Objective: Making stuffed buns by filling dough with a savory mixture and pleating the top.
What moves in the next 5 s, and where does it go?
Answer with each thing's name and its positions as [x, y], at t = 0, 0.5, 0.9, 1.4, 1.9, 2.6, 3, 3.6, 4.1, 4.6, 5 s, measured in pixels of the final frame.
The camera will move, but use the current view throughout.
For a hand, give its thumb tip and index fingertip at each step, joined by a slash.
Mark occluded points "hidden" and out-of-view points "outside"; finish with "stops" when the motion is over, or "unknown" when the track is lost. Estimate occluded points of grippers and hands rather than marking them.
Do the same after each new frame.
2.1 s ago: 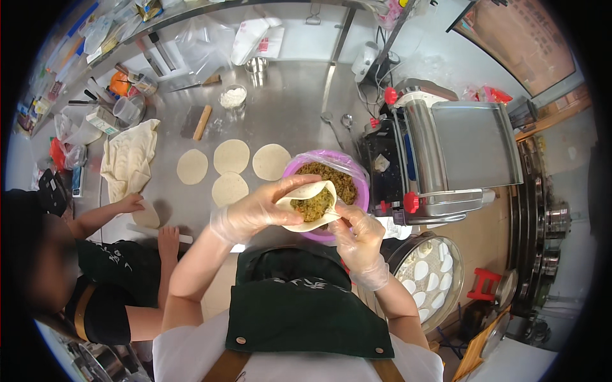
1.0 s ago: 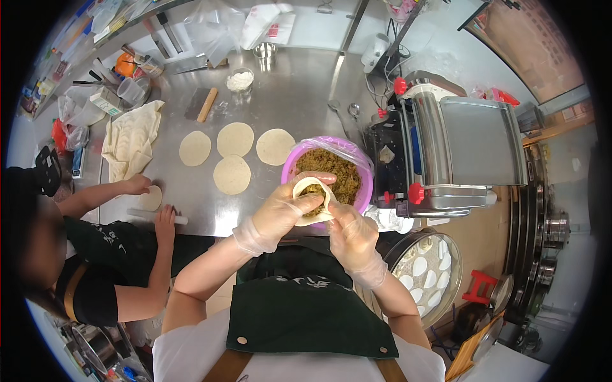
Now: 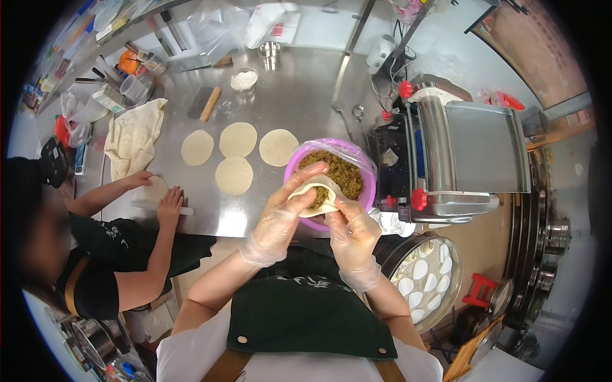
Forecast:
stuffed dough bun: [318, 196] [311, 196] [315, 197] [319, 200] [321, 195] [327, 191] [322, 188] [332, 208] [353, 224] [364, 216] [358, 232]
left hand: [316, 193]/[326, 169] [321, 199]/[326, 172] [323, 199]/[333, 177] [323, 199]/[336, 178] [322, 195]/[326, 170] [322, 198]/[329, 170] [308, 177]/[329, 163] [336, 159]/[352, 198] [349, 176]/[380, 207] [339, 194]/[372, 191] [353, 196]/[379, 211]
right hand: [331, 211]/[337, 200] [324, 207]/[329, 193] [328, 211]/[331, 198] [328, 210]/[330, 198] [324, 206]/[331, 193] [328, 203]/[334, 189] [331, 203]/[335, 199] [347, 225]/[345, 216] [366, 232]/[369, 220] [364, 229]/[382, 207] [367, 239]/[373, 228]

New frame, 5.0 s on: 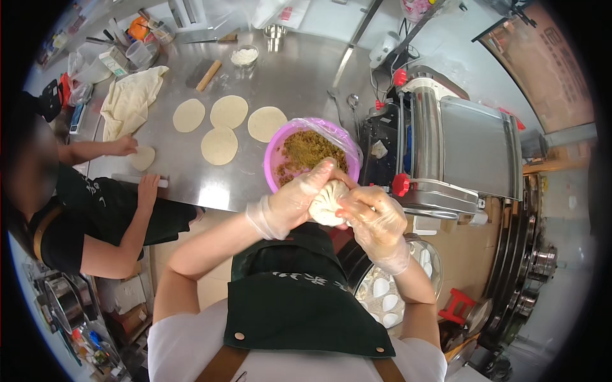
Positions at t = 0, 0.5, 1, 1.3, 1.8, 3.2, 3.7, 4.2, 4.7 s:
stuffed dough bun: [329, 202] [279, 213] [242, 209] [243, 190] [247, 189] [247, 190] [248, 190] [251, 191] hidden
left hand: [326, 161]/[355, 186] [269, 186]/[303, 204] [217, 188]/[246, 181] [225, 192]/[229, 171] [225, 193]/[234, 172] [229, 193]/[237, 177] [232, 194]/[242, 179] [220, 182]/[219, 167] [223, 179]/[223, 170]
right hand: [338, 212]/[344, 197] [291, 226]/[287, 214] [237, 222]/[250, 188] [243, 205]/[263, 183] [260, 193]/[269, 176] [258, 189]/[265, 175] [257, 185]/[265, 177] [248, 203]/[269, 187] [253, 195]/[257, 191]

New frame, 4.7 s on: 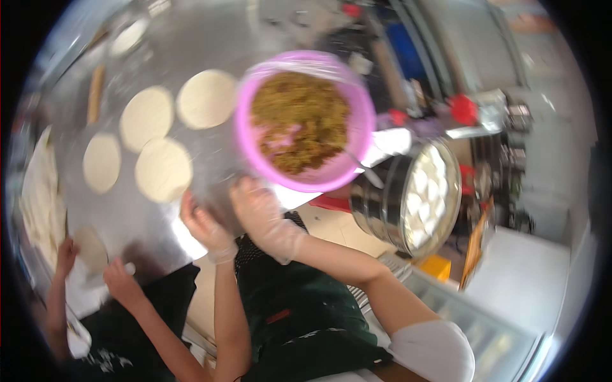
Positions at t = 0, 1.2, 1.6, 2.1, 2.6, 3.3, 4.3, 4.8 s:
left hand: [198, 208]/[188, 195] [231, 260]/[218, 254] [228, 267]/[216, 261] [254, 259]/[242, 258] [251, 242]/[240, 240] [223, 247]/[213, 242] [225, 240]/[220, 237] [265, 206]/[259, 194]
right hand: [245, 198]/[245, 190] [405, 182]/[414, 177] [418, 199]/[426, 195] [409, 200]/[409, 197] [358, 191]/[368, 162] [271, 131]/[270, 116] [266, 124]/[263, 119] [337, 138]/[330, 128]

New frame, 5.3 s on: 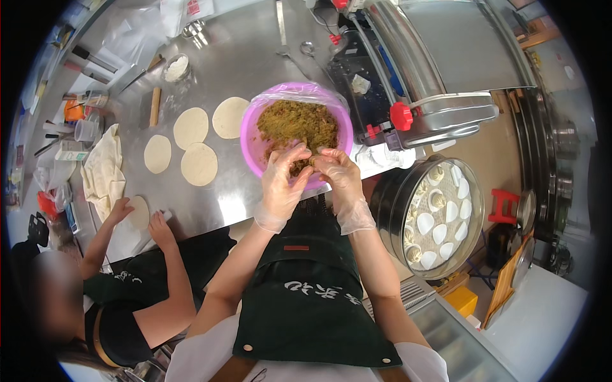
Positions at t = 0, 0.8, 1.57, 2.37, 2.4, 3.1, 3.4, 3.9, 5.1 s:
left hand: [307, 169]/[302, 146] [298, 167]/[304, 142] [290, 161]/[294, 131] [299, 179]/[303, 156] [300, 180]/[304, 157] [301, 189]/[304, 167] [303, 193]/[304, 171] [297, 202]/[285, 180] [222, 159]/[228, 146]
right hand: [317, 161]/[322, 151] [311, 162]/[313, 156] [379, 191]/[377, 183] [437, 208]/[445, 205] [436, 208]/[445, 205] [438, 205]/[442, 205] [440, 208]/[444, 204] [447, 207]/[446, 202] [252, 112]/[251, 100]

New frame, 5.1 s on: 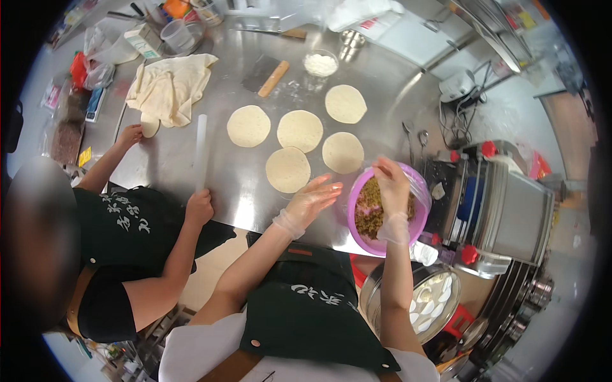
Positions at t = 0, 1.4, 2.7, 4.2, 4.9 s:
round dough wrapper: [300, 131] [293, 135] [353, 215] [377, 242] [327, 214]
metal filling spoon: [398, 258] [398, 258] [398, 258] [398, 258] [401, 221]
left hand: [330, 192]/[330, 177] [257, 154]/[276, 148] [330, 182]/[343, 169] [357, 215]/[376, 213] [303, 196]/[323, 191]
right hand: [375, 170]/[379, 159] [299, 133]/[296, 126] [406, 215]/[360, 185] [419, 239]/[421, 231] [396, 229]/[399, 211]

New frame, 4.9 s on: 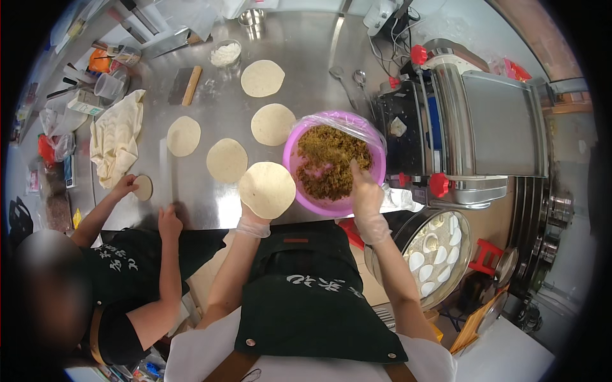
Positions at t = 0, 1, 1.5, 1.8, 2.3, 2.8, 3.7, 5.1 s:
round dough wrapper: [267, 189] [276, 190] [283, 190] [280, 186] [280, 185] [278, 183] [278, 180] [314, 161]
metal filling spoon: [355, 172] [328, 158] [334, 164] [329, 169] [327, 181] [330, 169] [340, 181] [372, 178]
left hand: [245, 179]/[264, 168] [257, 178]/[278, 168] [268, 181]/[281, 169] [260, 177]/[277, 165] [260, 176]/[277, 164] [256, 176]/[273, 163] [257, 172]/[276, 160] [306, 142]/[319, 141]
right hand: [357, 181]/[352, 161] [335, 167]/[333, 151] [336, 168]/[333, 159] [332, 176]/[326, 166] [334, 189]/[327, 179] [341, 187]/[335, 172] [351, 189]/[343, 182] [374, 200]/[374, 176]

